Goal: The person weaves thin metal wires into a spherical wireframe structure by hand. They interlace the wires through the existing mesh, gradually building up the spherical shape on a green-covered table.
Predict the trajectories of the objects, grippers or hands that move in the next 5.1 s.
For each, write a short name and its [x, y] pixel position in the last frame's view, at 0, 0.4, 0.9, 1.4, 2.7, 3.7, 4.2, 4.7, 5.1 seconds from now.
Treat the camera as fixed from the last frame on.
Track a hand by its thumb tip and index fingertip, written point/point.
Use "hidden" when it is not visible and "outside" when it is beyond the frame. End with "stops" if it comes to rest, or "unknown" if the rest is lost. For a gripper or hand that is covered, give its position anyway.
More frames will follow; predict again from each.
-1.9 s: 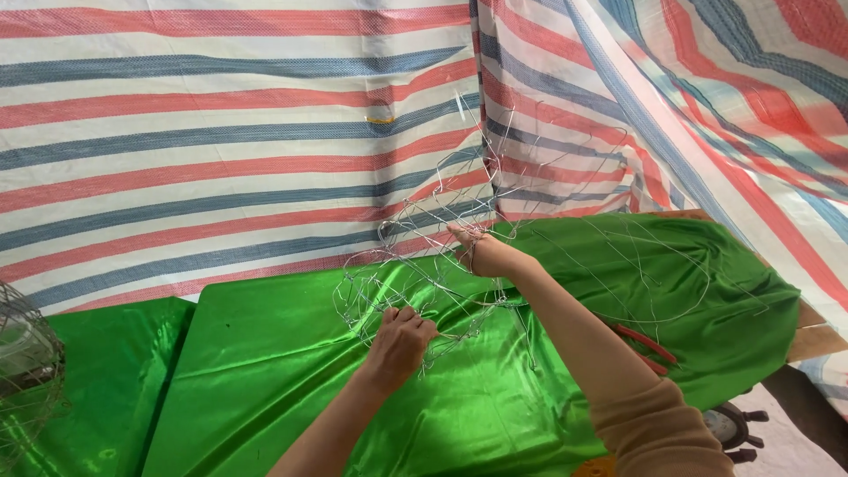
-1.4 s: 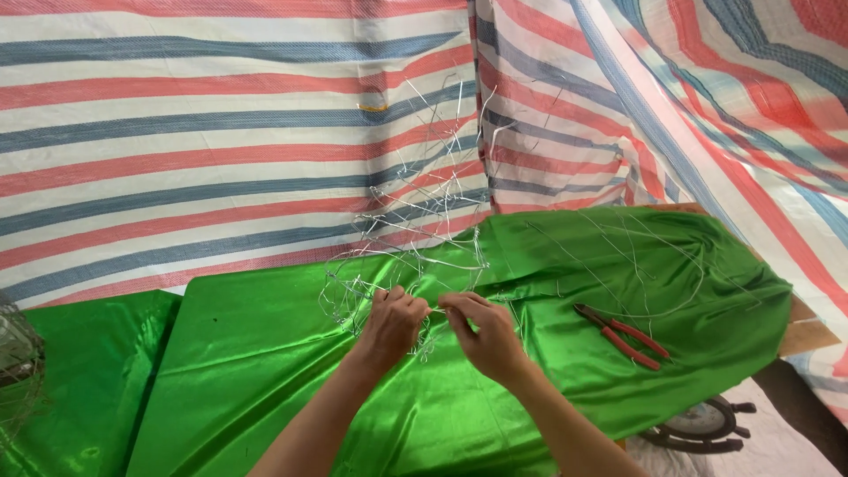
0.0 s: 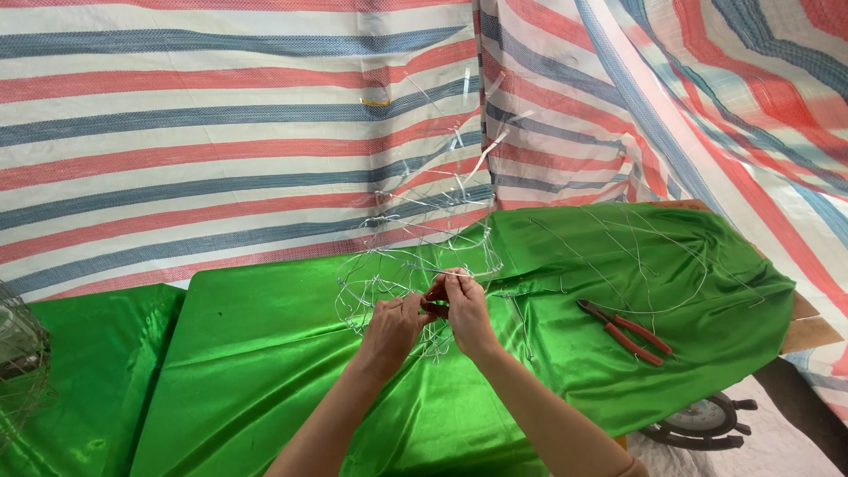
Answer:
silver woven wire frame: [419, 254] [421, 253] [424, 251] [422, 251] [388, 265] [368, 290] [370, 295] [362, 302] [379, 298]
left hand: [435, 320]/[422, 308] [432, 329]/[422, 329] [424, 324]/[421, 335] [416, 333]/[421, 342] [404, 340]/[411, 317] [372, 371]/[359, 345] [381, 360]/[382, 351] [386, 361]/[382, 352] [394, 364]/[393, 351]
right hand: [449, 271]/[435, 284] [453, 290]/[442, 298] [444, 293]/[431, 288] [445, 306]/[437, 312] [439, 309]/[436, 304] [386, 340]/[383, 326] [380, 349]/[394, 354] [380, 316]/[373, 309] [435, 204]/[422, 212]

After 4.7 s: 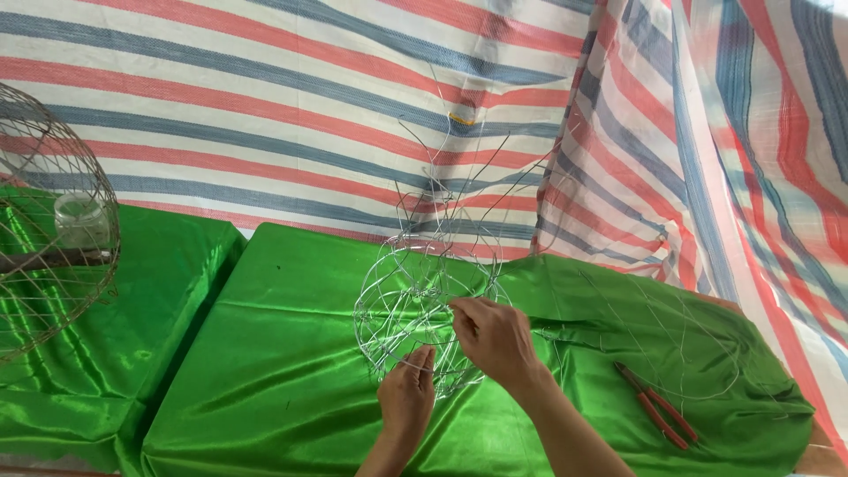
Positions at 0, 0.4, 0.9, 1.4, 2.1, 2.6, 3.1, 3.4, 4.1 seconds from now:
silver woven wire frame: [432, 294] [437, 297] [435, 295] [439, 294] [429, 307] [421, 309] [427, 308] [431, 311] [439, 308]
left hand: [432, 358]/[428, 349] [435, 364]/[435, 351] [442, 363]/[442, 361] [440, 355]/[441, 348] [428, 348]/[437, 349] [430, 345]/[432, 325] [441, 342]/[448, 326] [442, 342]/[455, 351] [460, 332]/[461, 337]
right hand: [457, 312]/[450, 304] [546, 225]/[534, 228] [453, 252]/[439, 243] [475, 213]/[473, 217] [523, 221]/[517, 222] [452, 341]/[442, 327] [435, 331]/[429, 332] [454, 342]/[465, 364] [452, 340]/[459, 348]

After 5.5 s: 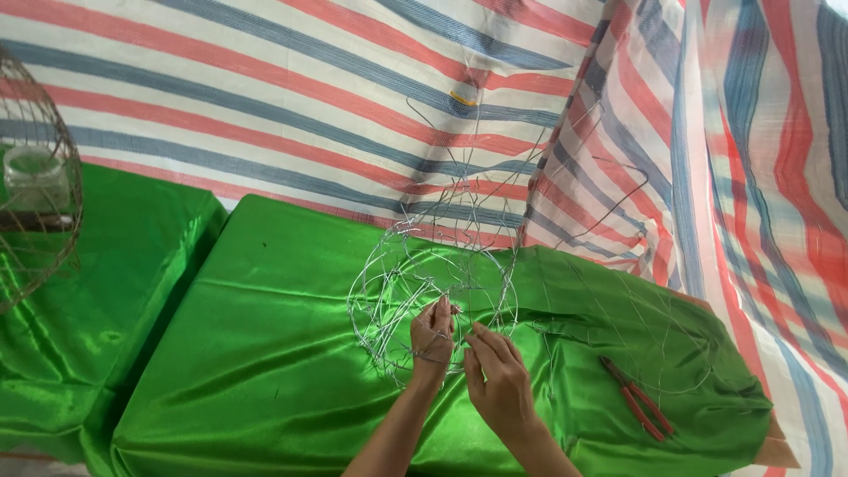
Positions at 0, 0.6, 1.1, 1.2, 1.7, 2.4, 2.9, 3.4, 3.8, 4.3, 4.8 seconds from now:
silver woven wire frame: [435, 286] [450, 287] [433, 290] [436, 288] [433, 293] [439, 296] [442, 299] [446, 298] [460, 299] [476, 300] [478, 306]
left hand: [444, 303]/[456, 315] [457, 403]/[458, 389] [422, 398]/[417, 372] [432, 399]/[428, 373] [434, 394]/[429, 373] [430, 389]/[422, 391] [436, 393]/[435, 393] [433, 391]/[438, 373] [454, 401]/[447, 394] [469, 396]/[465, 385] [497, 379]/[490, 359]
right hand: [465, 355]/[467, 336] [471, 340]/[470, 329] [515, 367]/[510, 361] [496, 380]/[490, 379] [452, 362]/[438, 339] [461, 355]/[462, 353] [457, 362]/[447, 368] [448, 390]/[438, 374] [451, 393]/[437, 374] [466, 390]/[448, 402] [458, 409]/[450, 406]

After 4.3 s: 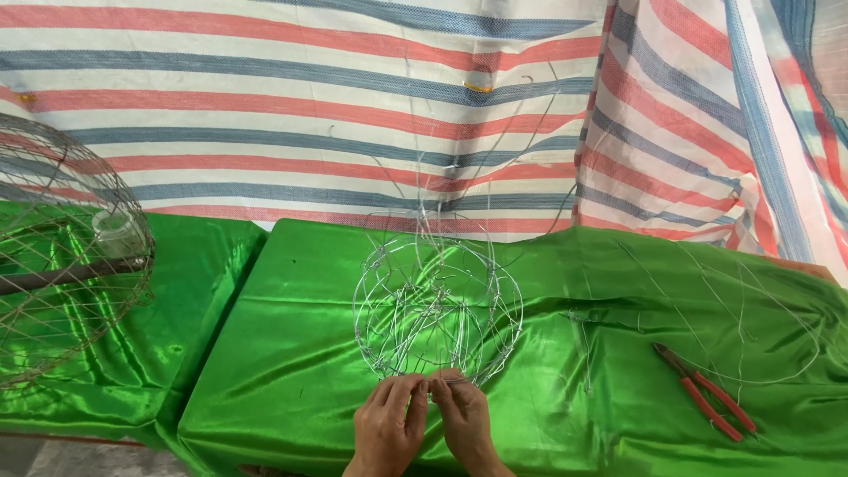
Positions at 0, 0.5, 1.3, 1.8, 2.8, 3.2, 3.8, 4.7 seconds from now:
silver woven wire frame: [439, 294] [438, 300] [433, 304] [432, 314] [441, 329] [455, 340] [474, 332] [477, 356]
left hand: [426, 390]/[424, 379] [456, 371]/[451, 352] [451, 416]/[451, 394] [458, 395]/[447, 391] [447, 418]/[436, 383] [438, 411]/[427, 382] [418, 443]/[418, 420] [465, 370]/[472, 385]
right hand: [433, 383]/[421, 396] [424, 402]/[420, 400] [446, 344]/[447, 351] [467, 334]/[466, 330] [462, 283]/[448, 277] [447, 352]/[456, 357] [481, 308]/[485, 322] [479, 376]/[486, 389]

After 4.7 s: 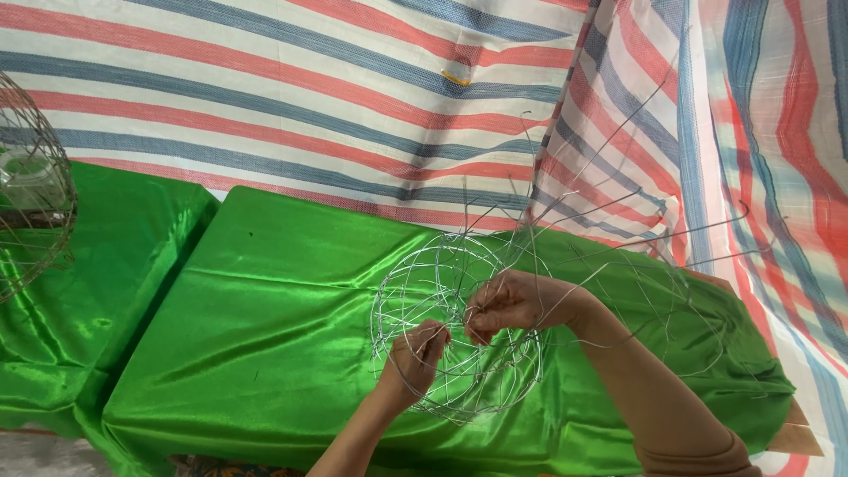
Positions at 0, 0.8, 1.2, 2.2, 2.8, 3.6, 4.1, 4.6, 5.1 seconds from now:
silver woven wire frame: [462, 315] [468, 316] [471, 315] [468, 309] [477, 313] [478, 308] [480, 321] [483, 296] [486, 294]
left hand: [444, 332]/[449, 346] [474, 346]/[459, 363] [468, 336]/[460, 361] [460, 323]/[454, 346] [453, 323]/[461, 332] [482, 331]/[469, 360] [477, 336]/[480, 342] [436, 351]/[447, 334] [440, 349]/[453, 336]
right hand: [474, 327]/[475, 342] [474, 333]/[496, 353] [498, 280]/[492, 270] [485, 318]/[515, 326] [503, 338]/[513, 342] [513, 292]/[506, 303] [484, 286]/[508, 302] [522, 244]/[503, 221] [503, 377]/[504, 367]

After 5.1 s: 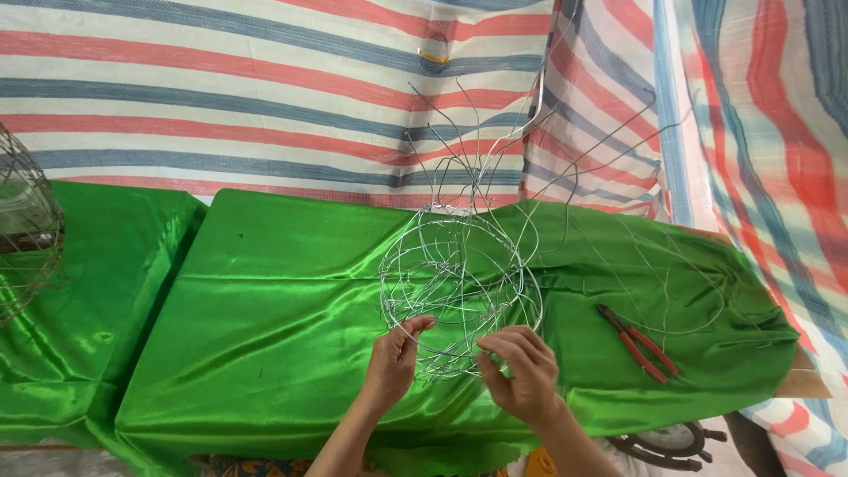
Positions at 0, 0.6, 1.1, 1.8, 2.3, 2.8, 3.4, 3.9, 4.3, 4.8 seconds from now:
left hand: [419, 333]/[432, 320] [418, 350]/[412, 351] [430, 354]/[422, 319] [437, 339]/[437, 333] [429, 334]/[429, 342] [435, 343]/[438, 353] [430, 347]/[443, 353] [414, 357]/[423, 327] [421, 355]/[440, 343] [436, 343]/[435, 334]
right hand: [476, 355]/[477, 345] [477, 351]/[478, 330] [482, 350]/[478, 339] [489, 347]/[484, 336] [486, 351]/[479, 339] [472, 305]/[479, 279] [465, 326]/[479, 300] [466, 313]/[483, 301] [468, 292]/[489, 278] [457, 293]/[481, 279]

